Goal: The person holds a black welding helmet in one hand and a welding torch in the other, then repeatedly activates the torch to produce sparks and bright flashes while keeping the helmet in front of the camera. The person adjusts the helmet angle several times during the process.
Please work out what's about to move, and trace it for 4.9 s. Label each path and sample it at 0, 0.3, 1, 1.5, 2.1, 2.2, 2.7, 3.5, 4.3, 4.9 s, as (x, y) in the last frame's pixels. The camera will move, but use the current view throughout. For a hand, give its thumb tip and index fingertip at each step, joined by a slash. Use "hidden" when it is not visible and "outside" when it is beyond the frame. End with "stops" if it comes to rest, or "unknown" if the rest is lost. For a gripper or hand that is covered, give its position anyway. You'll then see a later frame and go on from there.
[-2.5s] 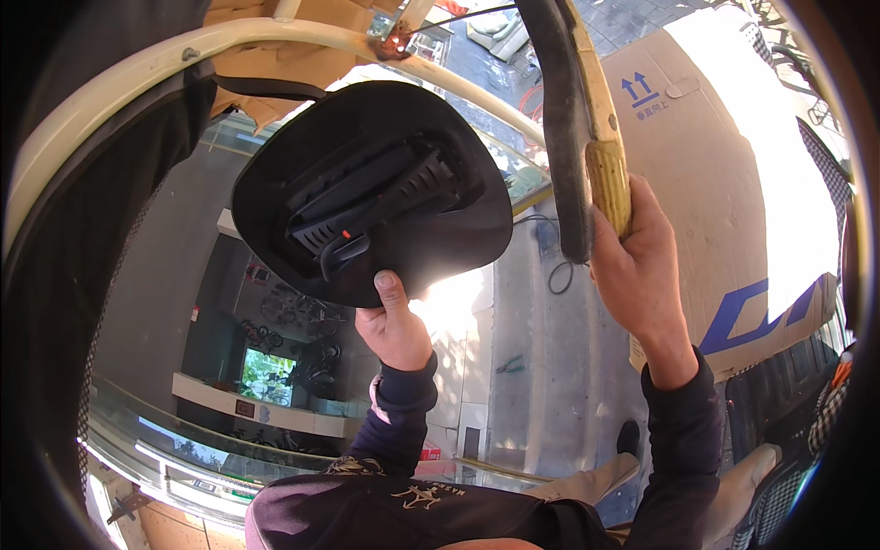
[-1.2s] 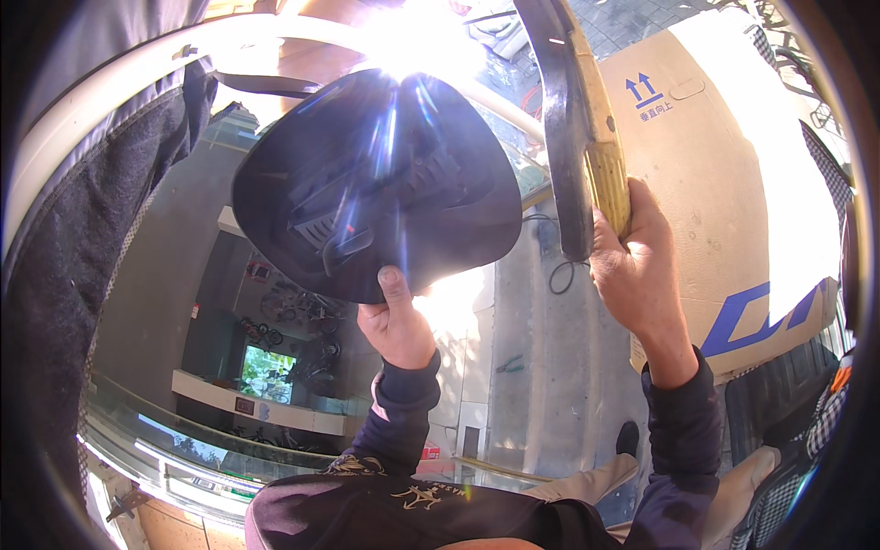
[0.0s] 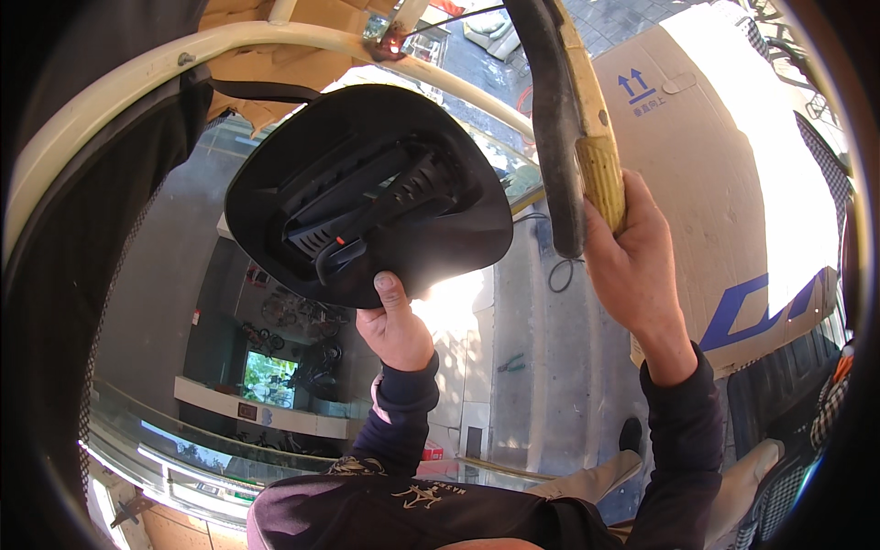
yellow and black welding torch (electrode holder): (584, 124) (582, 124) (581, 123) (581, 122) (578, 119) (578, 120) (630, 116) (592, 117) (585, 116) (619, 120)
right hand: (580, 200)/(585, 185) (578, 201)/(583, 189) (573, 196)/(586, 194) (573, 196)/(585, 194) (571, 197)/(585, 193) (572, 197)/(585, 190) (613, 193)/(614, 176) (590, 194)/(600, 189) (584, 191)/(596, 188) (602, 197)/(609, 180)

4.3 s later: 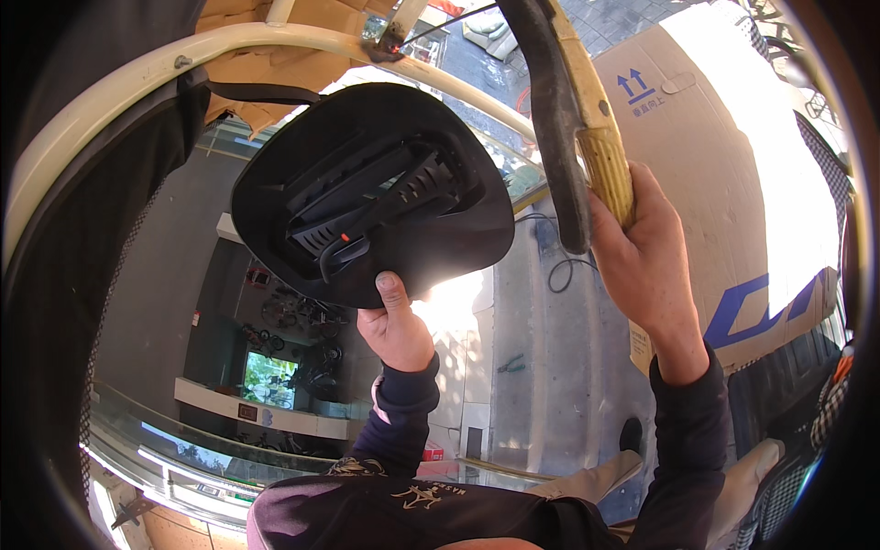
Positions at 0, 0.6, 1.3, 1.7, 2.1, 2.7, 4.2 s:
yellow and black welding torch (electrode holder): (584, 117) (619, 121) (599, 105) (591, 107) (585, 108) (583, 109) (591, 109)
right hand: (583, 193)/(595, 189) (602, 199)/(609, 182) (598, 185)/(609, 173) (590, 191)/(603, 182) stops

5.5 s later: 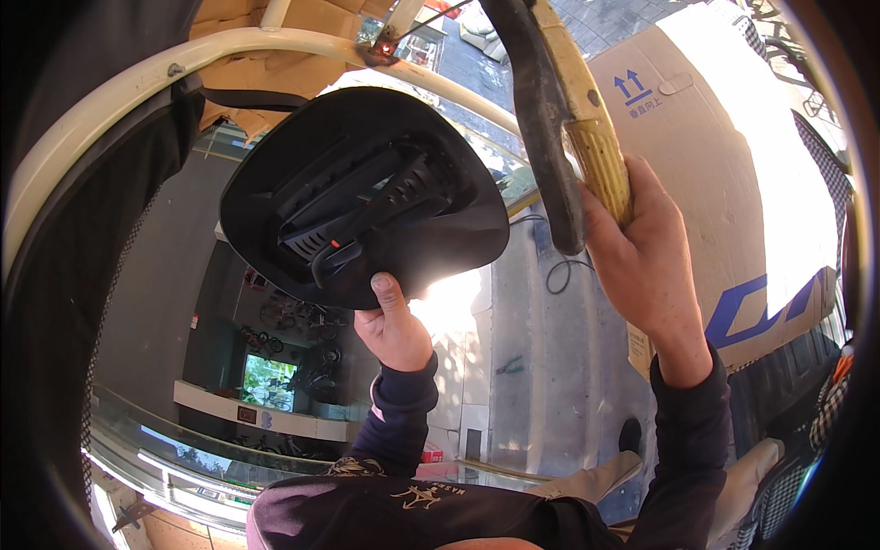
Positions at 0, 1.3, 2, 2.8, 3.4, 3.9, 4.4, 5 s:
yellow and black welding torch (electrode holder): (575, 109) (571, 109) (585, 104) (577, 109) (573, 109) (571, 107) (598, 120) (597, 112)
right hand: (575, 190)/(591, 189) (574, 191)/(586, 186) (588, 191)/(602, 176) (581, 192)/(597, 188) (578, 191)/(594, 188) (575, 190)/(594, 191) (602, 220)/(609, 200) (589, 197)/(603, 187)

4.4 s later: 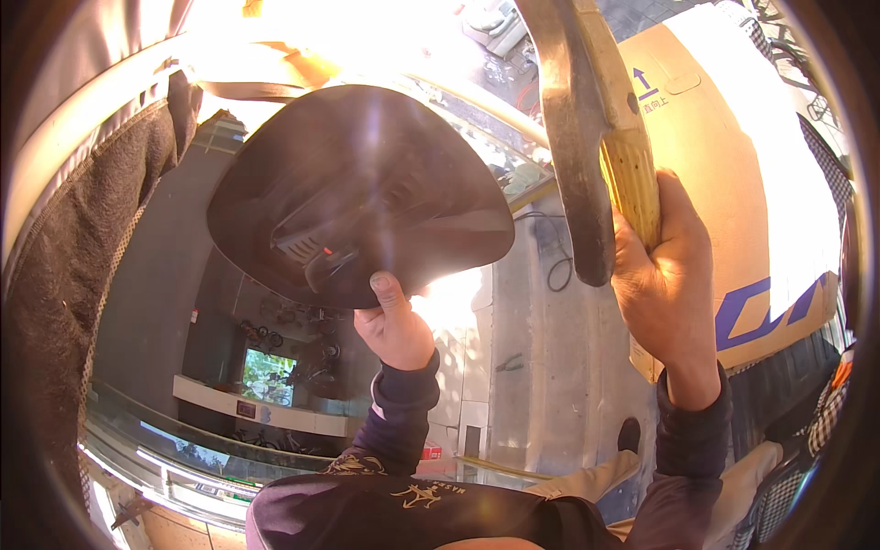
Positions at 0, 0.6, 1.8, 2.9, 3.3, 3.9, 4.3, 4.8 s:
yellow and black welding torch (electrode holder): (609, 118) (608, 110) (586, 101) (580, 102) (603, 107) (580, 100) stops
right hand: (611, 221)/(619, 201) (600, 197)/(612, 187) (589, 192)/(604, 184) (590, 193)/(601, 176) (599, 196)/(610, 178) (585, 187)/(602, 183) stops

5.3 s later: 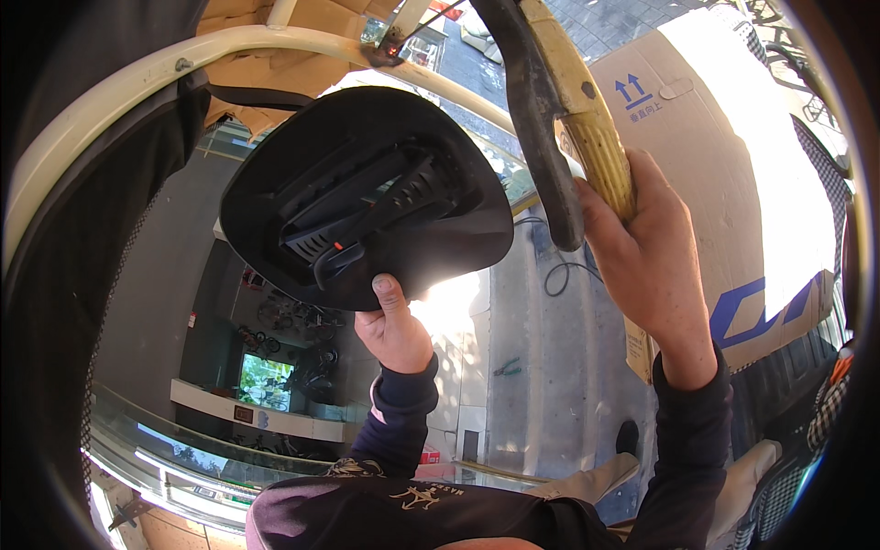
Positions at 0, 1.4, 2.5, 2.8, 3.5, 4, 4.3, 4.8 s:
yellow and black welding torch (electrode holder): (572, 99) (576, 95) (611, 62) (606, 61) (598, 62) (592, 62) (605, 65) (604, 68)
right hand: (580, 188)/(594, 181) (586, 185)/(596, 172) (621, 139)/(624, 131) (617, 134)/(621, 137) (608, 142)/(617, 147) (600, 140)/(609, 146) (618, 141)/(620, 142) (619, 150)/(622, 144)

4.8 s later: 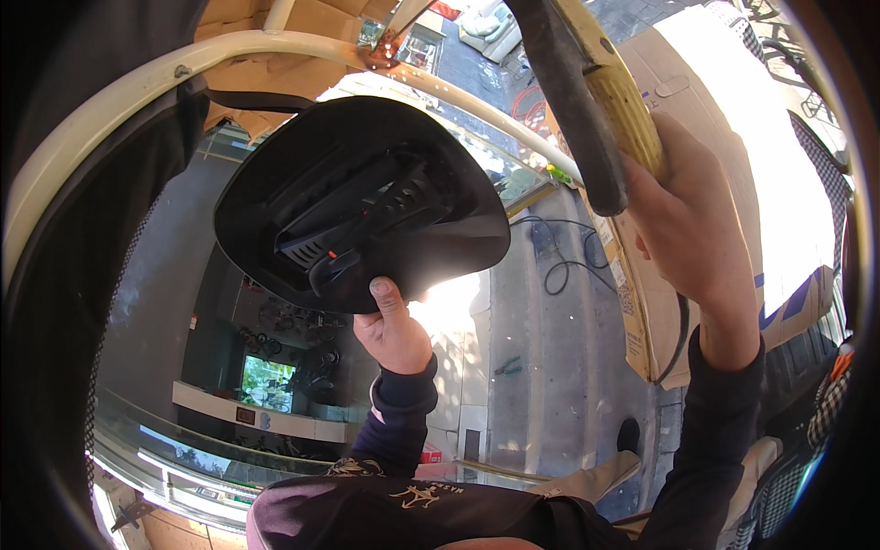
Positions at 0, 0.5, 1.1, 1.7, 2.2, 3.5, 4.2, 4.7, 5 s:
yellow and black welding torch (electrode holder): (595, 67) (583, 66) (580, 65) (578, 66) (576, 67) (591, 65) (583, 66) (577, 69) (593, 70)
right hand: (612, 148)/(615, 142) (597, 144)/(608, 143) (591, 146)/(606, 145) (590, 146)/(604, 144) (587, 146)/(601, 142) (607, 141)/(612, 132) (596, 144)/(605, 138) (591, 145)/(601, 142) (615, 146)/(615, 145)

